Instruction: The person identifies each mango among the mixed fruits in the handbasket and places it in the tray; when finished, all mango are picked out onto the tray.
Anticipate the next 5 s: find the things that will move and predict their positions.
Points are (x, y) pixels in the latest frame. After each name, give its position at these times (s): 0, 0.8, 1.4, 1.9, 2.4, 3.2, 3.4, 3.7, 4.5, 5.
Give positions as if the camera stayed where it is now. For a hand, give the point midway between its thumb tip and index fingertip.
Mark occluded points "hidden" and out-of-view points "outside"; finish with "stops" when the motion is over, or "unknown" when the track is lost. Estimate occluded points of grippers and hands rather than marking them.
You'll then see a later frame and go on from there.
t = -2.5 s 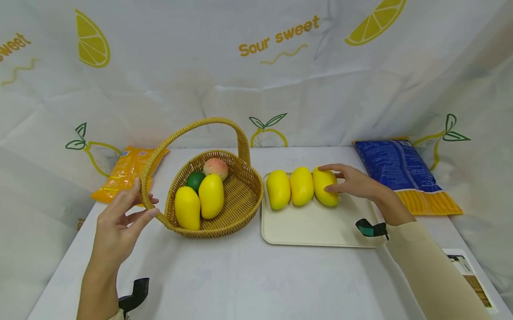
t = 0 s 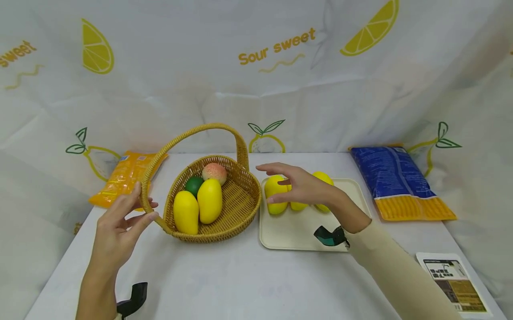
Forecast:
right hand: (268, 184) (232, 181) (213, 180) (208, 185) (210, 190) (212, 196) (212, 197) (214, 200) (214, 202) (216, 194)

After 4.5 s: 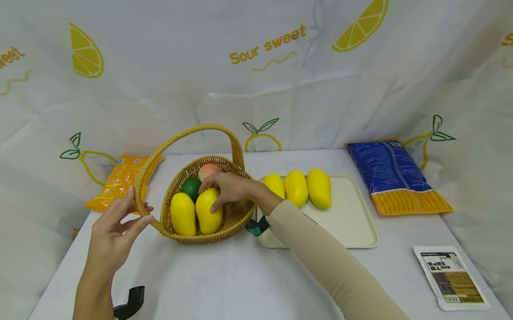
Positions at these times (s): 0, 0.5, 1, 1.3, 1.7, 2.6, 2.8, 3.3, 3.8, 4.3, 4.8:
yellow mango: (208, 211) (211, 202) (218, 188) (224, 183) (245, 178) (304, 163) (313, 166) (335, 174) (346, 180) (348, 188) (346, 189)
right hand: (210, 203) (211, 194) (217, 179) (224, 172) (246, 164) (309, 152) (317, 157) (338, 167) (348, 174) (348, 179) (344, 180)

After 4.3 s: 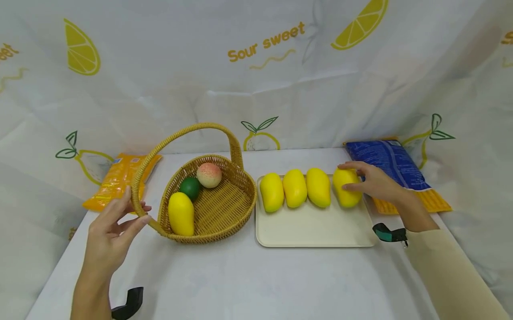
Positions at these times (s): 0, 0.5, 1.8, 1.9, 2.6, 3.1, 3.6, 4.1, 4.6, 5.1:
right hand: (347, 178) (343, 179) (342, 179) (343, 180) (344, 175) (339, 171) (320, 172) (304, 176) (280, 186) (254, 190)

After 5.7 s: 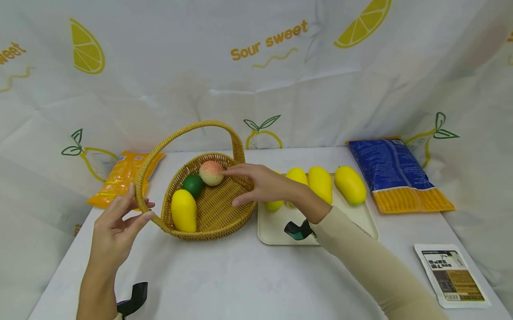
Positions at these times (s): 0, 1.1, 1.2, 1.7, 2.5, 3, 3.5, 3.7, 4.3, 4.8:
yellow mango: (184, 212) (184, 212) (184, 212) (184, 212) (184, 213) (188, 213) (190, 214) (190, 214) (195, 213) (196, 203)
right hand: (231, 189) (184, 194) (182, 195) (181, 196) (179, 202) (180, 207) (182, 211) (183, 213) (188, 210) (191, 196)

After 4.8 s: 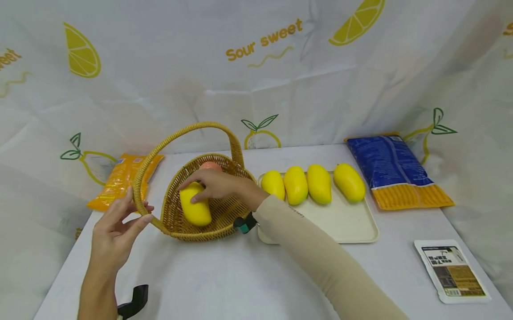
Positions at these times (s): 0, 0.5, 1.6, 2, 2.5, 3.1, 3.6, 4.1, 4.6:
yellow mango: (195, 204) (201, 197) (232, 186) (264, 174) (288, 184) (294, 204) (293, 217) stops
right hand: (189, 197) (196, 191) (231, 181) (265, 170) (290, 179) (295, 198) (295, 211) stops

